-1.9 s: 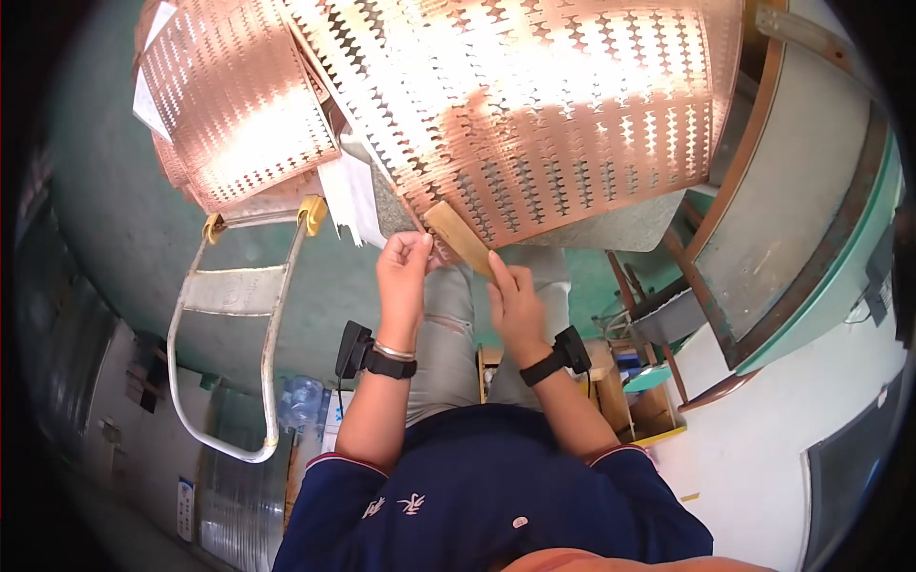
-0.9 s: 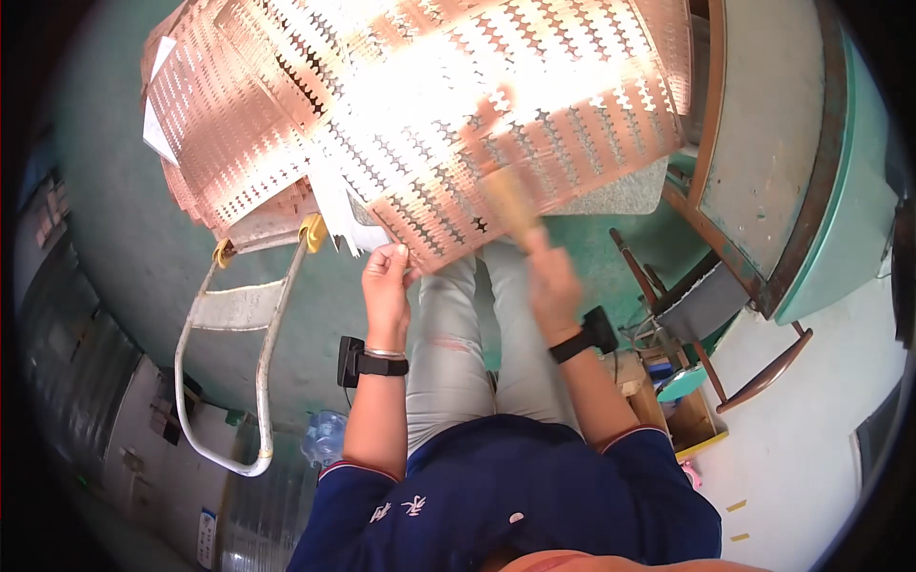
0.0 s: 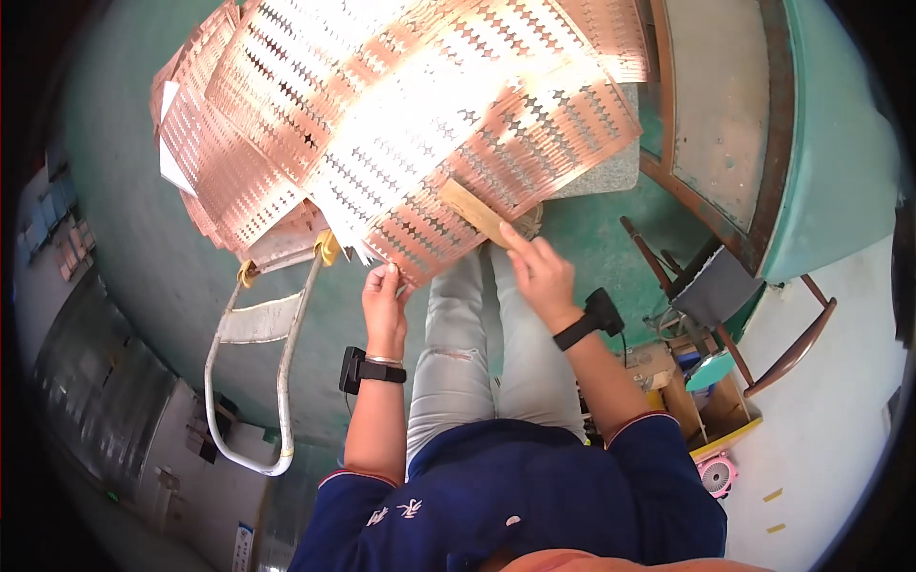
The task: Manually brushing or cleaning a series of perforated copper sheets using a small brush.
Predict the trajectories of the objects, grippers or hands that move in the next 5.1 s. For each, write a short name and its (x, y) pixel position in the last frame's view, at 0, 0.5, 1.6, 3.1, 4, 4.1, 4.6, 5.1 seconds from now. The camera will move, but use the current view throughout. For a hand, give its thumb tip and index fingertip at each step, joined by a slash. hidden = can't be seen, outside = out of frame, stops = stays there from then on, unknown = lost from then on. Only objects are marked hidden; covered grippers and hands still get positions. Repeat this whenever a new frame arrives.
perforated copper sheet: (422, 107) (416, 102) (421, 100) (421, 135) (424, 128) (424, 129) (436, 124) (438, 119)
wooden hand brush: (478, 214) (545, 144) (428, 256) (503, 157) (535, 150) (477, 182) (440, 208) (416, 269)
left hand: (390, 266)/(394, 269) (386, 268)/(389, 272) (392, 272)/(399, 274) (441, 297)/(445, 302) (440, 296)/(444, 302) (443, 297)/(446, 303) (460, 293)/(464, 298) (476, 285)/(479, 283)
right hand: (516, 253)/(508, 226) (566, 201)/(569, 175) (474, 284)/(458, 262) (536, 198)/(518, 172) (558, 195)/(552, 160) (514, 215)/(500, 185) (486, 224)/(468, 203) (454, 271)/(427, 261)

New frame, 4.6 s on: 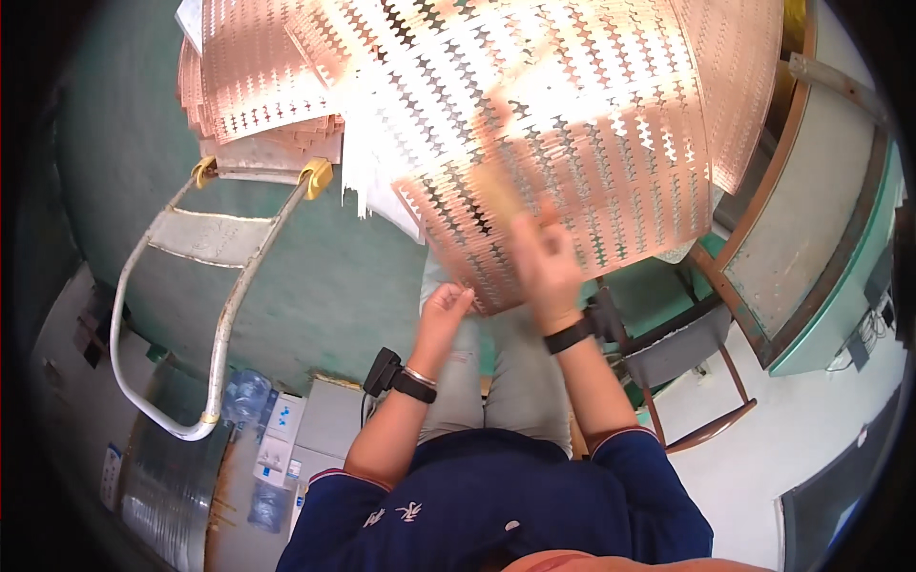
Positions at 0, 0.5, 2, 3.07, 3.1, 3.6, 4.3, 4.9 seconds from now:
perforated copper sheet: (522, 114) (538, 114) (523, 94) (525, 88) (526, 86) (522, 100) (535, 105) (534, 96)
wooden hand brush: (502, 200) (447, 251) (490, 151) (505, 151) (549, 105) (484, 137) outside (421, 165)
left hand: (469, 290)/(469, 296) (489, 288)/(492, 287) (432, 231)/(435, 227) (436, 232)/(438, 229) (432, 229)/(434, 224) (418, 215)/(415, 213) (445, 228)/(441, 232) (449, 226)/(447, 226)
right hand: (540, 236)/(539, 210) (486, 269)/(470, 249) (533, 188)/(526, 155) (542, 189)/(537, 160) (572, 161)/(575, 130) (540, 157)/(533, 121) (577, 54)/(577, 19) (478, 171)/(454, 146)

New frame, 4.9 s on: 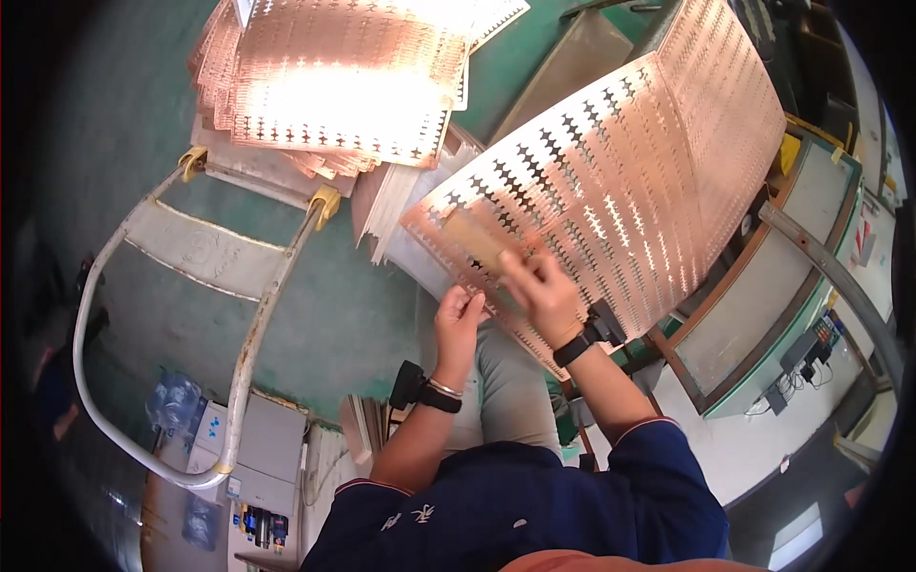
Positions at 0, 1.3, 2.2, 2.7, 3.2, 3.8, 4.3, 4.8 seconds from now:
perforated copper sheet: (575, 203) (569, 214) (565, 212) (568, 212) (564, 212) (585, 224) (576, 266) (733, 253)
wooden hand brush: (481, 245) (616, 142) (592, 196) (645, 201) (685, 204) (696, 281) (750, 295) (844, 345)
left hand: (480, 294)/(477, 294) (462, 296)/(458, 294) (455, 299)/(450, 298) (448, 290)/(446, 289) (441, 286)/(439, 286) (470, 309)/(469, 299) (404, 339)/(401, 296) (437, 286)/(434, 224)
right hand: (525, 260)/(521, 241) (626, 178)/(635, 154) (602, 233)/(611, 214) (631, 247)/(645, 230) (667, 237)/(682, 228) (680, 310)/(672, 289) (724, 321)/(723, 308) (813, 385)/(809, 370)

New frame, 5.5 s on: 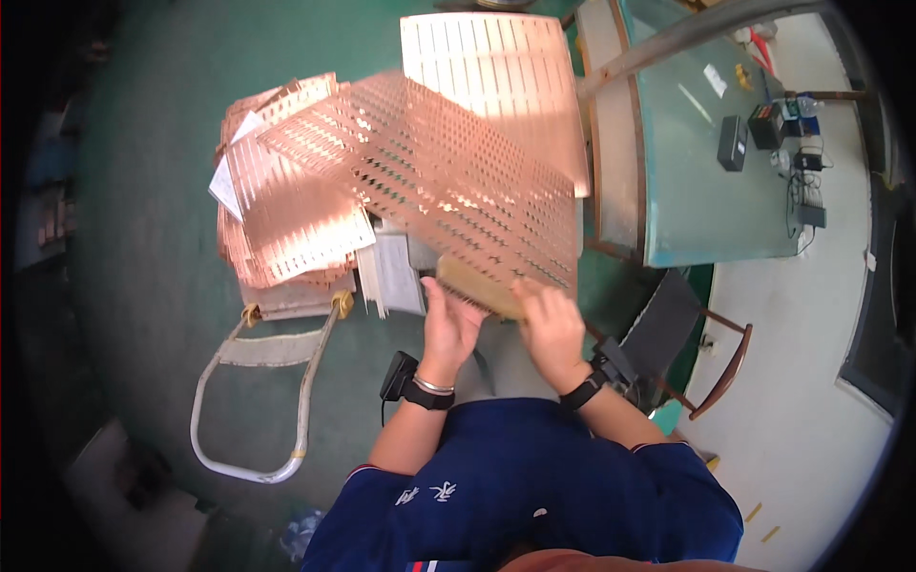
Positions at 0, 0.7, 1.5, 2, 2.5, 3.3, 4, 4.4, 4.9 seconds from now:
perforated copper sheet: (451, 179) (453, 214) (458, 221) (456, 240) (461, 242) (446, 214) (444, 227) (440, 236) (437, 231)
wooden hand brush: (482, 289) (531, 266) (515, 252) (521, 261) (506, 274) (508, 272) (574, 244) (563, 242) (491, 263)
left hand: (423, 276)/(463, 249) (444, 303)/(436, 292) (477, 317)/(478, 312) (466, 336)/(464, 321) (448, 332)/(436, 308) (442, 322)/(434, 303) (439, 322)/(430, 302) (431, 314)/(428, 301) (437, 314)/(434, 303)
right hand: (530, 308)/(522, 286) (551, 289)/(549, 267) (537, 280)/(521, 266) (544, 285)/(534, 272) (536, 294)/(524, 285) (536, 291)/(522, 286) (575, 268)/(576, 259) (567, 268)/(568, 255) (506, 291)/(498, 278)

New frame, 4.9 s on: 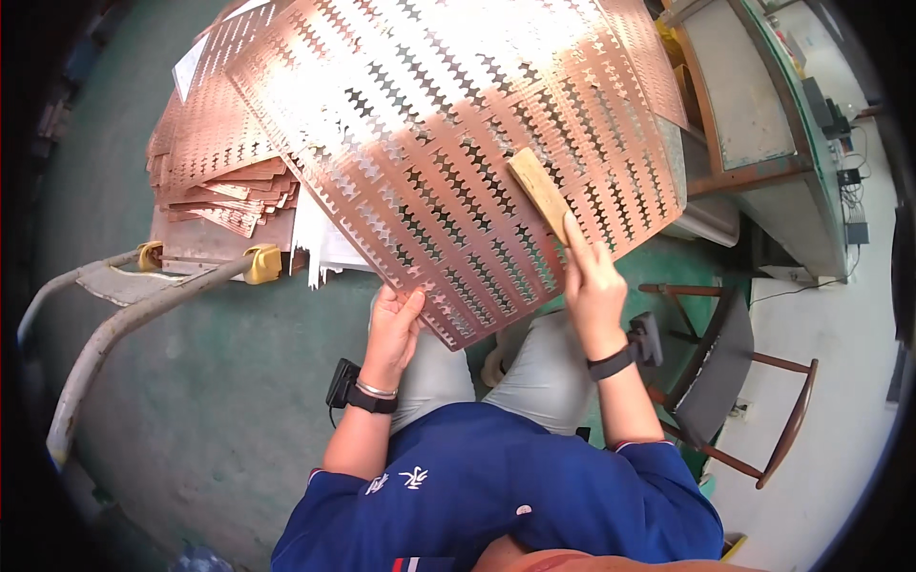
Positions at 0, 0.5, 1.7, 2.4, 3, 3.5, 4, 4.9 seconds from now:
wooden hand brush: (544, 197) (539, 221) (566, 224) (587, 209) (490, 264) (478, 238) (480, 244) (451, 265)
right hand: (558, 261)/(558, 221) (558, 279)/(555, 242) (584, 286)/(589, 249) (604, 262)/(614, 228) (534, 304)/(515, 273) (521, 289)/(509, 250) (527, 297)/(513, 258) (502, 307)/(482, 272)

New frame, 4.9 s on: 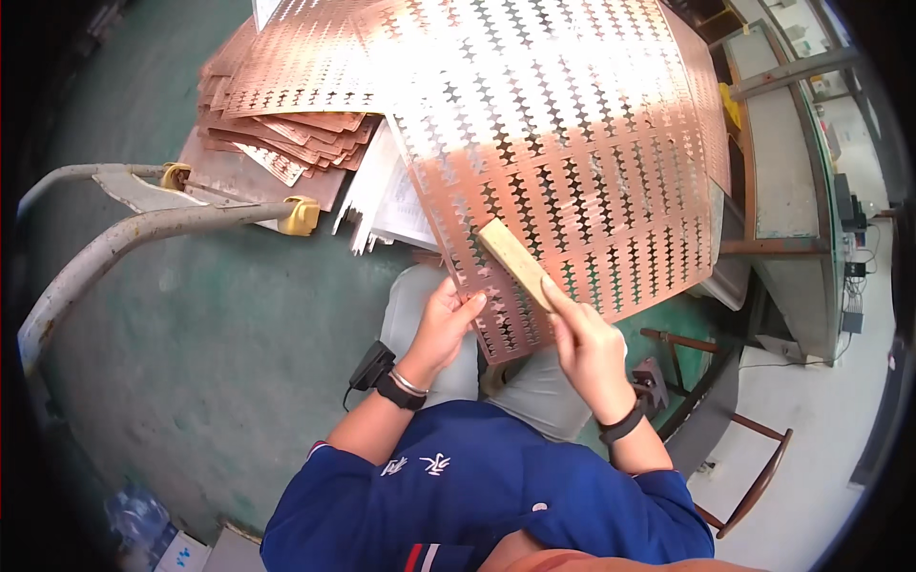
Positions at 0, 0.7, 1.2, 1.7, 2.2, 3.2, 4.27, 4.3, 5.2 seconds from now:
perforated copper sheet: (544, 143) (545, 147) (546, 154) (545, 150) (545, 149) (562, 201) (712, 121) (688, 129) (530, 186)
wooden hand brush: (518, 265) (511, 288) (591, 248) (582, 236) (606, 271) (523, 358) (811, 357) (809, 347) (638, 265)
left hand: (482, 294)/(484, 273) (484, 300)/(485, 279) (478, 300)/(479, 278) (479, 294)/(479, 277) (472, 292)/(471, 272) (470, 323)/(470, 282) (492, 276)/(499, 201) (493, 275)/(497, 202) (454, 290)/(436, 244)
right hand: (554, 315)/(549, 277) (541, 336)/(542, 300) (597, 309)/(607, 274) (601, 299)/(609, 263) (617, 321)/(628, 288) (571, 379)/(573, 343) (826, 333)/(823, 299) (816, 326)/(812, 291) (635, 315)/(657, 286)

